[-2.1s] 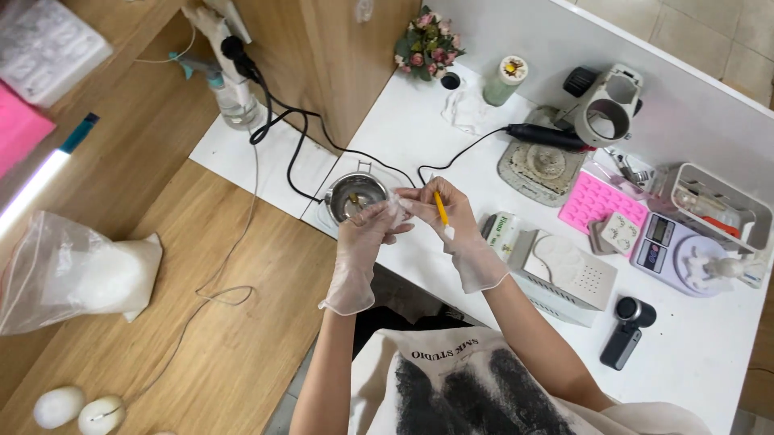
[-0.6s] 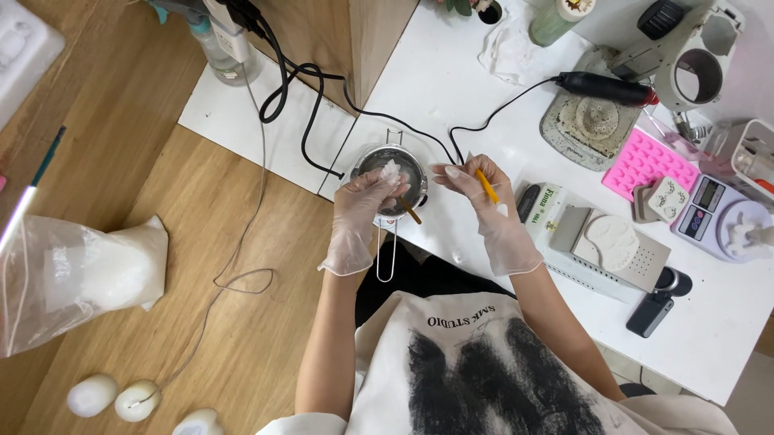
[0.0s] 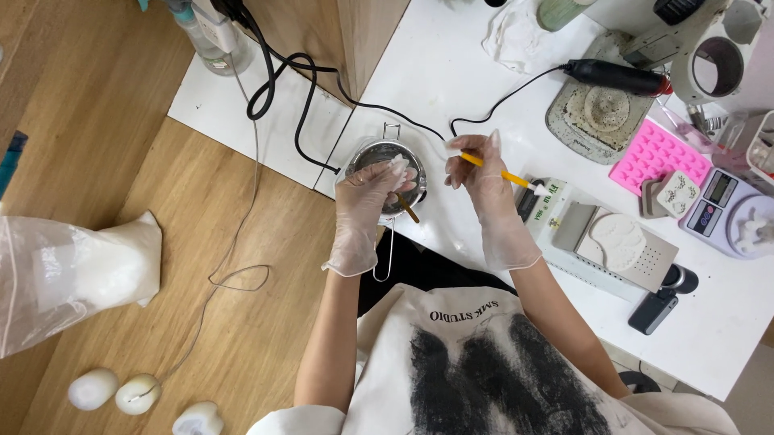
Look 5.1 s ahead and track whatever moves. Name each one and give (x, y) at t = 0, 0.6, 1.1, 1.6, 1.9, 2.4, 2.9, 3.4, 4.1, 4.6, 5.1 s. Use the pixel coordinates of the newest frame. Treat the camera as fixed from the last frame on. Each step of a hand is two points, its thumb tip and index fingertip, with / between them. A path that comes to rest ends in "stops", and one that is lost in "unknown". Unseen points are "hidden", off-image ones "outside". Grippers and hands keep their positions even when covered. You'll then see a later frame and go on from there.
yellow sculpting tool: (493, 169) (461, 157) (458, 163) (452, 164) (453, 169) (453, 147) (443, 136) (435, 139) (436, 140) (427, 147) (423, 150)
small white wax flower: (398, 166) (391, 164) (387, 164) (388, 168) (386, 173) (395, 183) (402, 194) (405, 200) (390, 191) (381, 186) (379, 188)
left hand: (401, 166)/(401, 167) (390, 166)/(392, 159) (391, 165)/(391, 161) (389, 172)/(391, 168) (386, 174)/(390, 171) (392, 183)/(395, 178) (404, 195)/(407, 189) (409, 202)/(412, 194) (394, 193)/(395, 184) (381, 189)/(379, 173) (380, 189)/(381, 182)
right hand: (500, 134)/(454, 148) (429, 158)/(429, 152) (422, 161)/(428, 160) (424, 168)/(422, 162) (425, 170)/(422, 165) (429, 165)/(422, 157) (423, 161)/(419, 156) (420, 169)/(417, 162) (418, 155)/(418, 151) (407, 156)/(403, 152) (403, 159)/(401, 155)

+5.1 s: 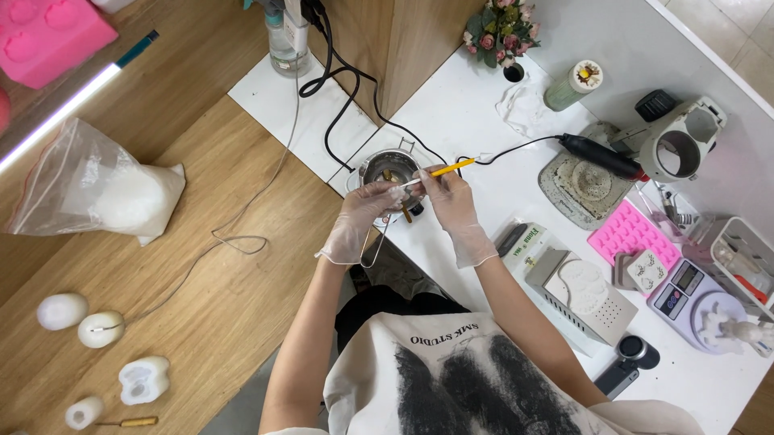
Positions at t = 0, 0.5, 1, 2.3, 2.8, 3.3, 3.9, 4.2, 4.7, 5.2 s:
left hand: (400, 192)/(400, 189) (397, 193)/(400, 189) (397, 192)/(400, 188) (394, 196)/(394, 184) (391, 192)/(390, 180) (390, 185)/(389, 175) (393, 187)/(393, 177) stops

